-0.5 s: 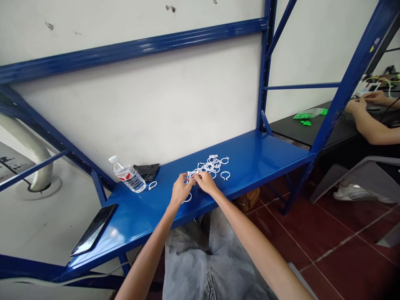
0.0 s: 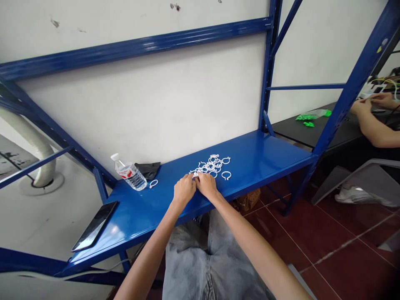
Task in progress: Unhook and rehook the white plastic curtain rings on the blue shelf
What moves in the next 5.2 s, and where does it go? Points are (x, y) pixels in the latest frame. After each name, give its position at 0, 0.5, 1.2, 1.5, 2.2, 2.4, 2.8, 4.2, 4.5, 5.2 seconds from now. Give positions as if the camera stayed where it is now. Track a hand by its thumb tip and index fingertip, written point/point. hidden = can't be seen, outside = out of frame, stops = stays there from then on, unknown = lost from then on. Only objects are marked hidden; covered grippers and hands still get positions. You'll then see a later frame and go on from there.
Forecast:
black smartphone: (96, 226) (96, 226) (96, 226) (96, 226) (96, 226) (96, 226) (96, 226) (113, 209) (116, 209) (123, 203)
left hand: (191, 180)/(194, 179) (194, 177)/(197, 181) (186, 174)/(184, 171) (155, 187)/(155, 188) (185, 175)/(184, 179) (186, 174)/(184, 178) (188, 174)/(187, 176) (116, 211)/(105, 209) unknown
right hand: (196, 177)/(196, 179) (198, 176)/(198, 179) (199, 173)/(200, 171) (203, 173)/(207, 163) (190, 185)/(191, 189) (189, 188)/(191, 191) (194, 183)/(197, 190) (107, 201)/(108, 210) (120, 197)/(112, 207) unknown

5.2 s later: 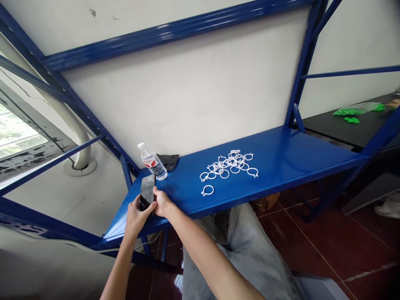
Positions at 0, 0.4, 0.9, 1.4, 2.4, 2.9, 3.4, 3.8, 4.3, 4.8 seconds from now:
black smartphone: (147, 191) (146, 191) (147, 191) (147, 192) (141, 196) (138, 202) stops
white plastic curtain ring: (208, 190) (208, 190) (208, 190) (208, 190) (208, 190) (203, 184) (201, 184) (201, 184) (202, 184) (206, 186)
pile of white curtain rings: (229, 165) (229, 165) (229, 165) (229, 165) (229, 165) (233, 164) (234, 164) (245, 160) stops
left hand: (155, 201)/(141, 195) (154, 201)/(143, 194) (154, 201)/(146, 194) (155, 201)/(143, 193) (146, 201)/(130, 196) (203, 187)/(203, 184) (198, 186)/(199, 183) (198, 187)/(199, 183) (199, 186)/(200, 184) (202, 187)/(203, 185)

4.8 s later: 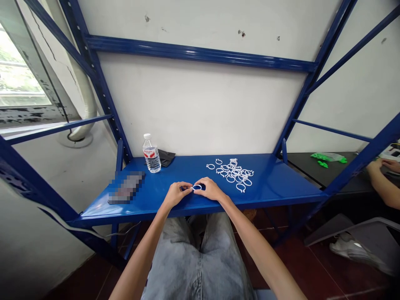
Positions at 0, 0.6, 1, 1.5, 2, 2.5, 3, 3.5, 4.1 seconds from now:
white plastic curtain ring: (197, 187) (198, 187) (197, 187) (192, 183) stops
white plastic curtain ring: (241, 187) (241, 187) (241, 187) (241, 187) (238, 184) (194, 184) stops
left hand: (192, 188)/(193, 187) (192, 188)/(193, 189) (192, 187)/(192, 189) (189, 186)/(188, 184) (189, 186)/(189, 186) (194, 186)/(192, 185) (192, 184)/(192, 180) (193, 189)/(193, 183) (191, 186)/(189, 178)
right hand: (193, 191)/(193, 186) (194, 191)/(195, 187) (193, 191)/(194, 186) (220, 181)/(220, 181) (237, 190)/(237, 192) (195, 185)/(191, 183) (197, 182)/(195, 181) (196, 184)/(196, 184) (201, 179)/(198, 179)

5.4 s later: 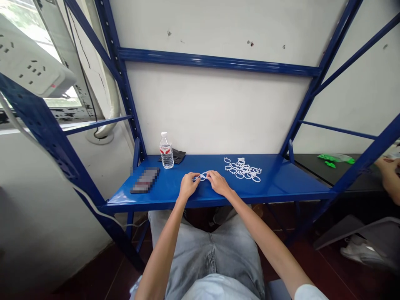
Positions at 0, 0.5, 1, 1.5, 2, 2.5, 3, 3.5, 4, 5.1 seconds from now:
white plastic curtain ring: hidden hidden hidden hidden hidden (225, 171) (220, 171) (219, 172) (220, 173) (212, 179)
right hand: (208, 177)/(206, 178) (208, 178)/(203, 176) (208, 178)/(203, 174) (205, 180)/(202, 176) (226, 172)/(224, 166) (224, 169)/(223, 170) (216, 171)/(216, 168) (217, 171)/(215, 172) (218, 172)/(215, 173) (223, 174)/(219, 171)

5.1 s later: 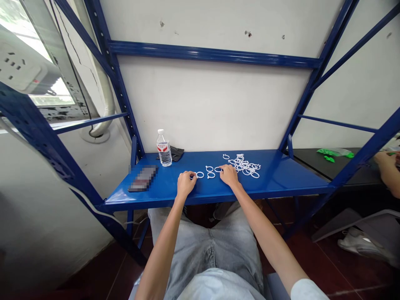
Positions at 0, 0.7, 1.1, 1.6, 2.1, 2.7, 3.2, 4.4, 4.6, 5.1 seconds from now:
white plastic curtain ring: hidden hidden hidden hidden hidden (224, 167) (223, 169) (223, 169) (219, 175) (217, 179)
right hand: (222, 171)/(218, 168) (220, 169)/(217, 168) (223, 165)/(219, 166) (222, 166)/(220, 168) (223, 166)/(220, 165) (223, 166)/(220, 165) (227, 161)/(223, 161) (225, 164)/(219, 166) (217, 167)/(213, 167) (220, 170)/(222, 166)

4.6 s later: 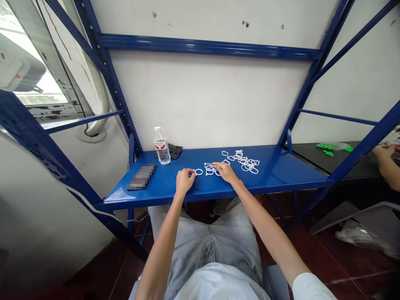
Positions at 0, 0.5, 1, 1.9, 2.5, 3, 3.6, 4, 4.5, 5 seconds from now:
white plastic curtain ring: hidden (222, 165) (223, 165) (223, 165) (223, 165) (223, 165) (214, 166) stops
right hand: (216, 164)/(212, 163) (219, 166)/(221, 163) (228, 159)/(225, 161) (230, 161)/(226, 159) (228, 159)/(224, 162) (229, 160)/(224, 160) (223, 161)/(221, 158) (219, 166)/(220, 162) (219, 164)/(220, 165) (220, 163)/(219, 164)

